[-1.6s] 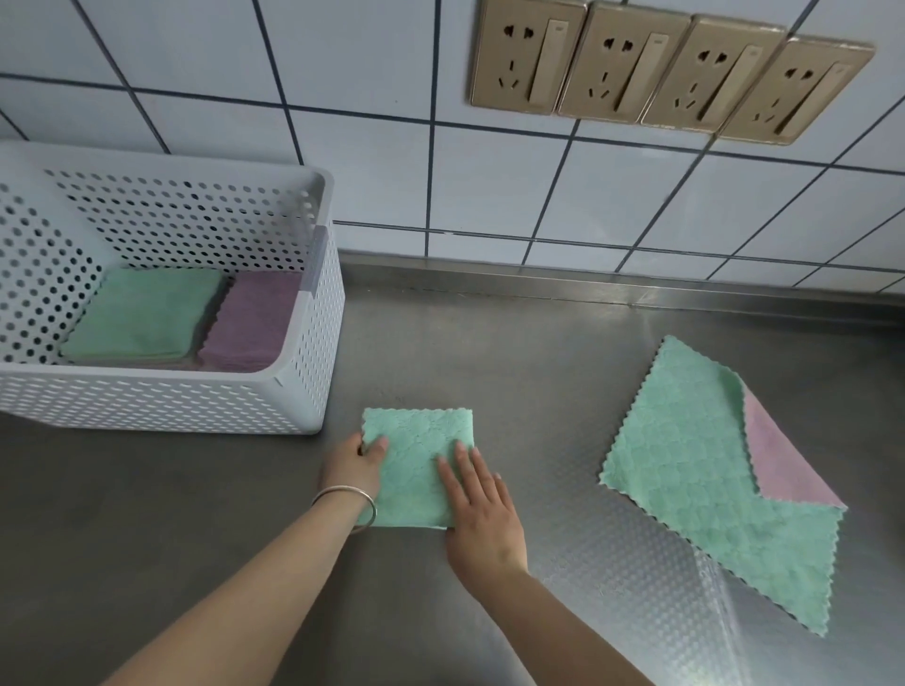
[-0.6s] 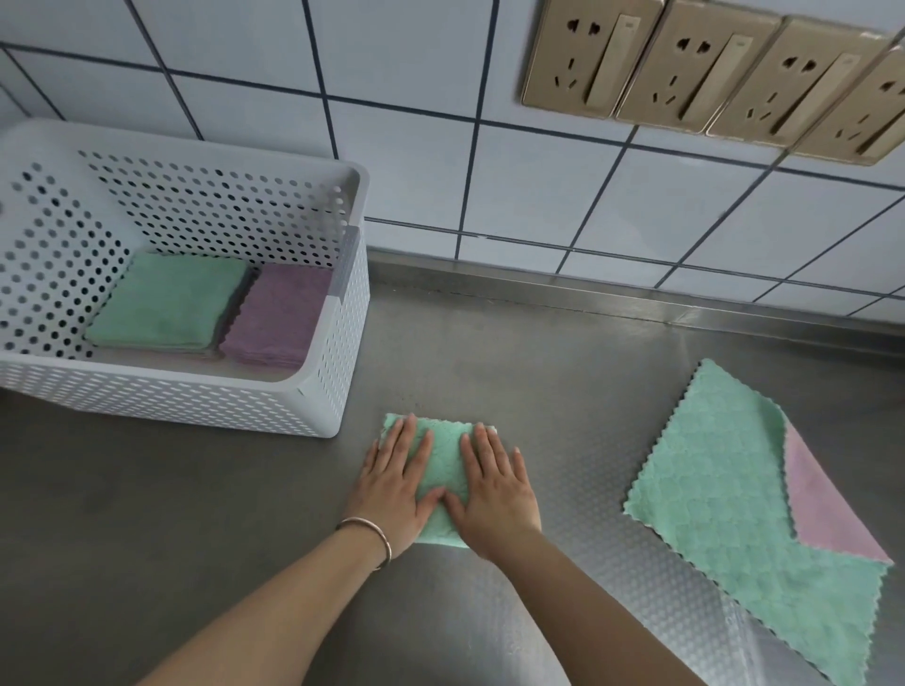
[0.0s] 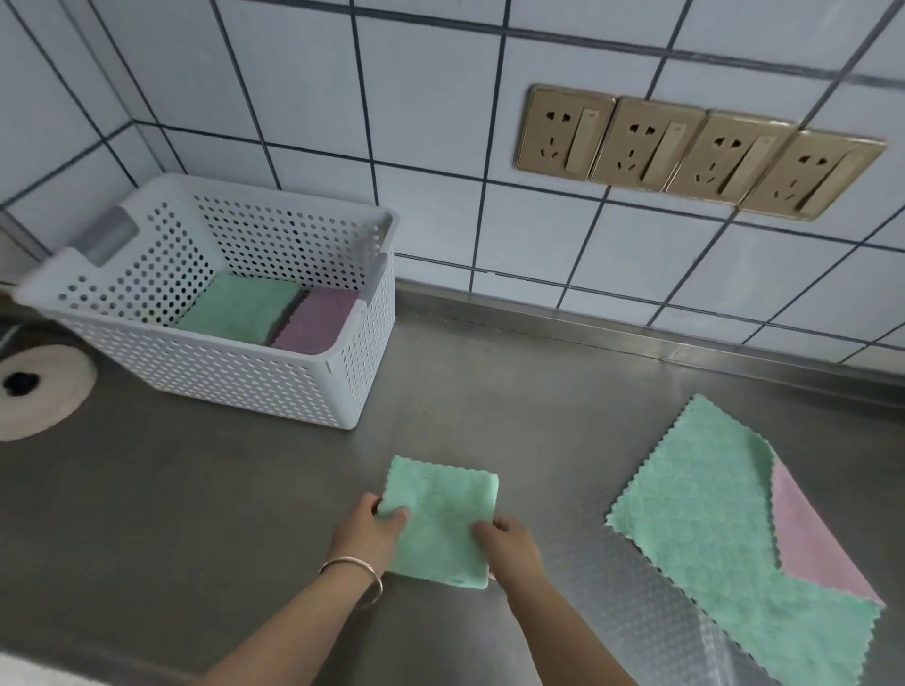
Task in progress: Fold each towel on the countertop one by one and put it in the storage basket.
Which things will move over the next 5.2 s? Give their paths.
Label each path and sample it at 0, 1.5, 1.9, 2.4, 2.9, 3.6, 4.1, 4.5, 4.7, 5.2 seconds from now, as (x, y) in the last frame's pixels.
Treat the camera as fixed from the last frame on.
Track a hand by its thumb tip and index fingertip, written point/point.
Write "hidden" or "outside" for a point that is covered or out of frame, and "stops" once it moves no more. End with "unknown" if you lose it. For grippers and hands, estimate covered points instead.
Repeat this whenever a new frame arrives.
folded green towel: (440, 521) (240, 312) (240, 305) hidden hidden hidden (234, 303) stops
green and pink two-sided towel: (742, 545) (742, 545) (742, 545) (742, 545) (744, 527) (648, 535) (486, 535) (496, 519) (495, 524) (496, 514)
left hand: (411, 506)/(391, 513) (214, 284)/(218, 279) (219, 269)/(239, 264) (499, 420)/(517, 413) (626, 495)/(611, 478) (534, 503)/(538, 494) (381, 539)/(380, 517) (468, 483)/(466, 425) (463, 489)/(458, 434) (451, 555)/(457, 519)
right hand: (479, 534)/(481, 544) (262, 307)/(261, 313) (272, 282)/(273, 289) (515, 434)/(508, 422) (798, 620)/(784, 598) (697, 577)/(702, 554) (539, 492)/(534, 486) (595, 426)/(592, 420) (590, 432)/(588, 425) (541, 525)/(546, 512)

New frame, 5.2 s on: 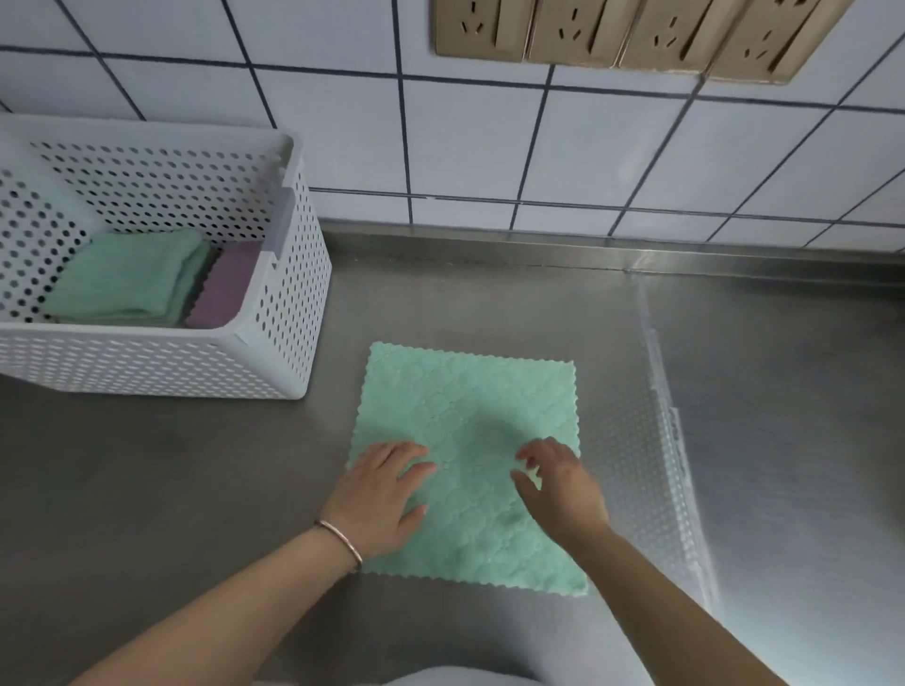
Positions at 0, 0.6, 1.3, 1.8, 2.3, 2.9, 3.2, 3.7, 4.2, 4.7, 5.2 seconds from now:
green and pink two-sided towel: (468, 464) (466, 466) (468, 470) (470, 456) (476, 455) (463, 451) (445, 448) (414, 432) (409, 443) stops
left hand: (424, 515)/(428, 476) (349, 550)/(378, 531) (362, 428)/(376, 435) (375, 403)/(361, 393) (419, 448)/(419, 405) (489, 499)/(499, 430) (508, 423)/(505, 414) (388, 393)/(393, 407) (375, 413)/(370, 423) (383, 431)/(363, 392) (402, 451)/(390, 397)
right hand: (514, 468)/(518, 454) (556, 609)/(531, 564) (572, 463)/(570, 466) (572, 437)/(574, 438) (578, 460)/(600, 466) (565, 493)/(575, 489) (519, 473)/(523, 464) (425, 495)/(423, 429) (442, 498)/(435, 420) (399, 483)/(442, 462) (388, 493)/(435, 433)

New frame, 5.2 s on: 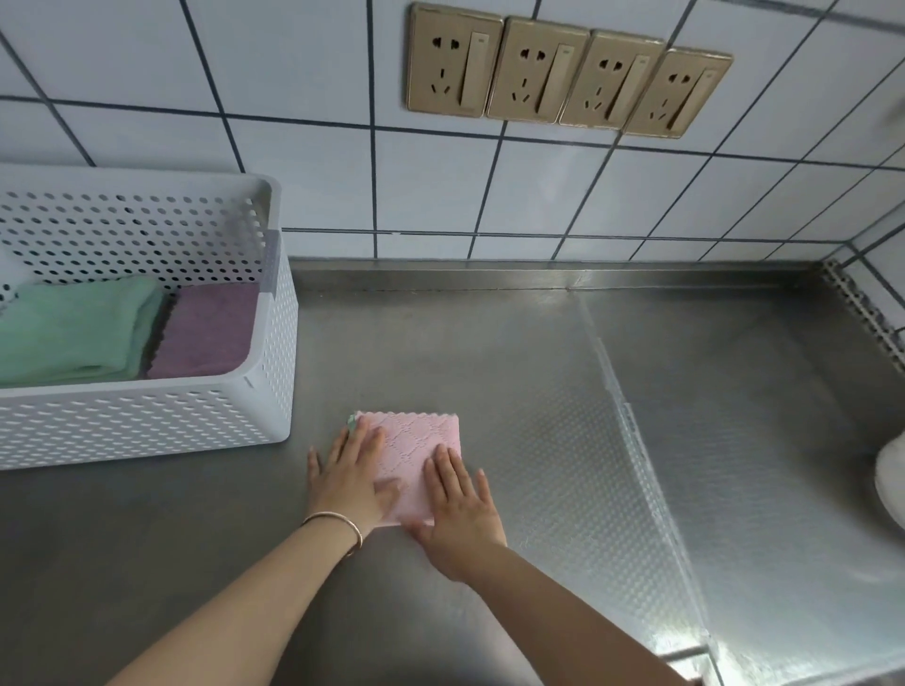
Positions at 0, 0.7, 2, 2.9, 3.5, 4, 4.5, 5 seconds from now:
green and pink two-sided towel: (406, 467) (421, 488) (217, 317) (239, 329) (226, 328) (223, 326) (217, 330) (224, 333)
left hand: (396, 474)/(376, 423) (370, 498)/(361, 507) (149, 319)/(176, 319) (115, 383)/(159, 340) (111, 348)/(124, 299) (146, 365)/(179, 306) (146, 382)/(182, 310) (168, 362)/(186, 308)
right hand: (398, 515)/(428, 451) (466, 499)/(472, 520) (252, 307)/(262, 303) (241, 313)/(263, 320) (236, 324)/(231, 331) (237, 320)/(262, 324) (223, 346)/(235, 356) (240, 328)/(262, 330)

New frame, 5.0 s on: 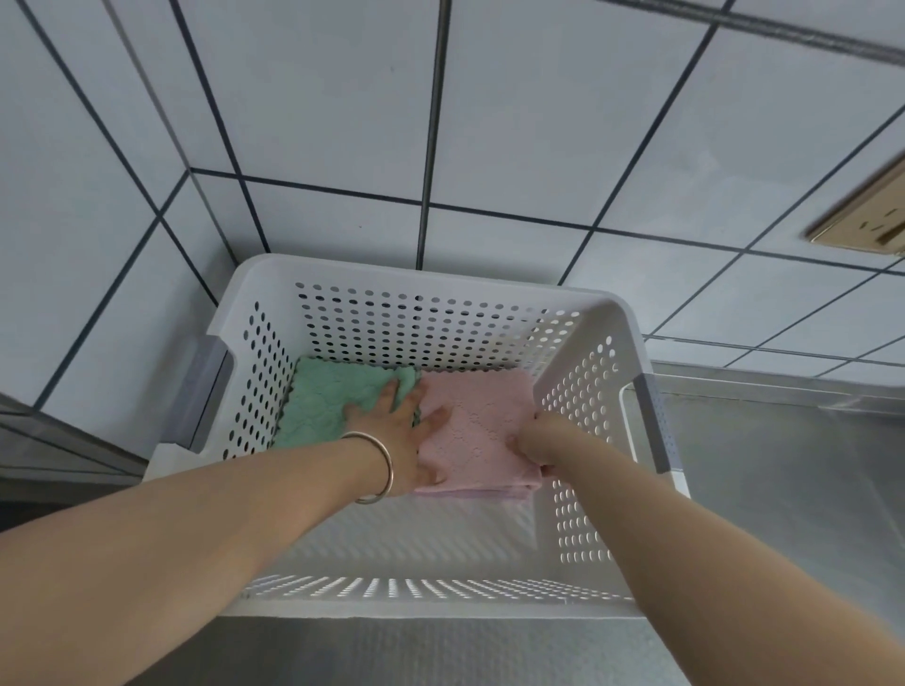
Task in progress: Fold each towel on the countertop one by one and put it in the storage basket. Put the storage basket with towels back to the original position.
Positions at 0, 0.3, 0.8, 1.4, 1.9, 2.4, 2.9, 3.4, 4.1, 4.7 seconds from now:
white perforated storage basket: (421, 441) (421, 441) (421, 441) (421, 441) (423, 452) (629, 594) outside hidden hidden hidden
left hand: (443, 471)/(450, 403) (404, 437)/(408, 370) (396, 502)/(410, 391) (276, 362)/(252, 315) (222, 351)/(234, 406) (486, 470)/(471, 484) outside unknown
right hand: (516, 440)/(521, 435) (431, 456)/(444, 386) (419, 485)/(426, 385) (601, 386)/(609, 347) (658, 390)/(634, 392) outside outside unknown

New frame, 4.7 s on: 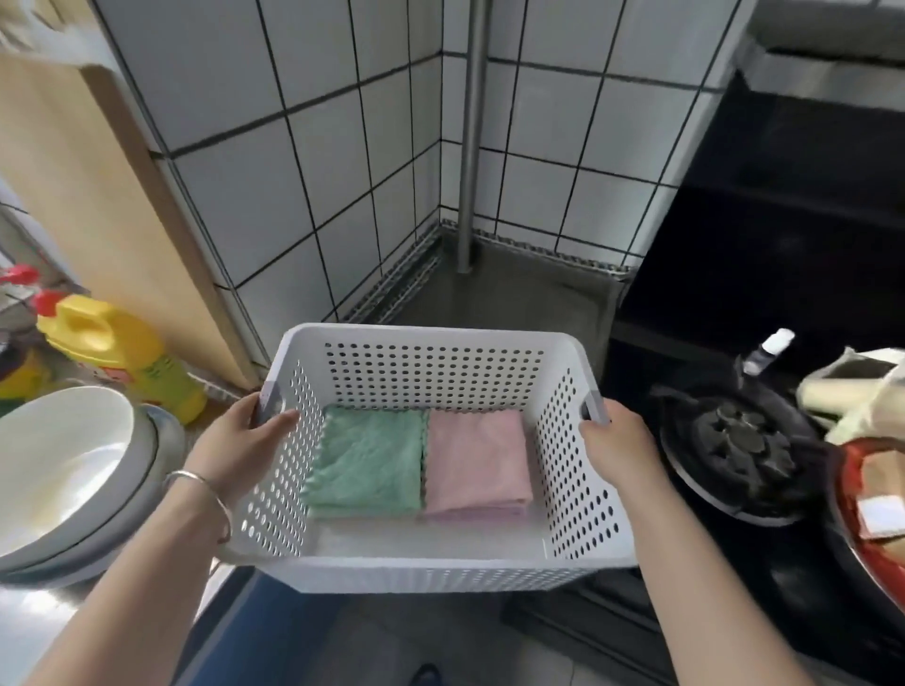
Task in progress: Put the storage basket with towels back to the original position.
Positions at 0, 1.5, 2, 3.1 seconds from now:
white perforated storage basket: (431, 460) (467, 349) (474, 336) (477, 324)
left hand: (296, 408)/(291, 400) (389, 363)/(369, 374) (460, 373)/(454, 376) (471, 358)/(466, 359)
right hand: (588, 421)/(577, 410) (515, 375)/(556, 334) (552, 351)/(571, 317) (557, 335)/(555, 324)

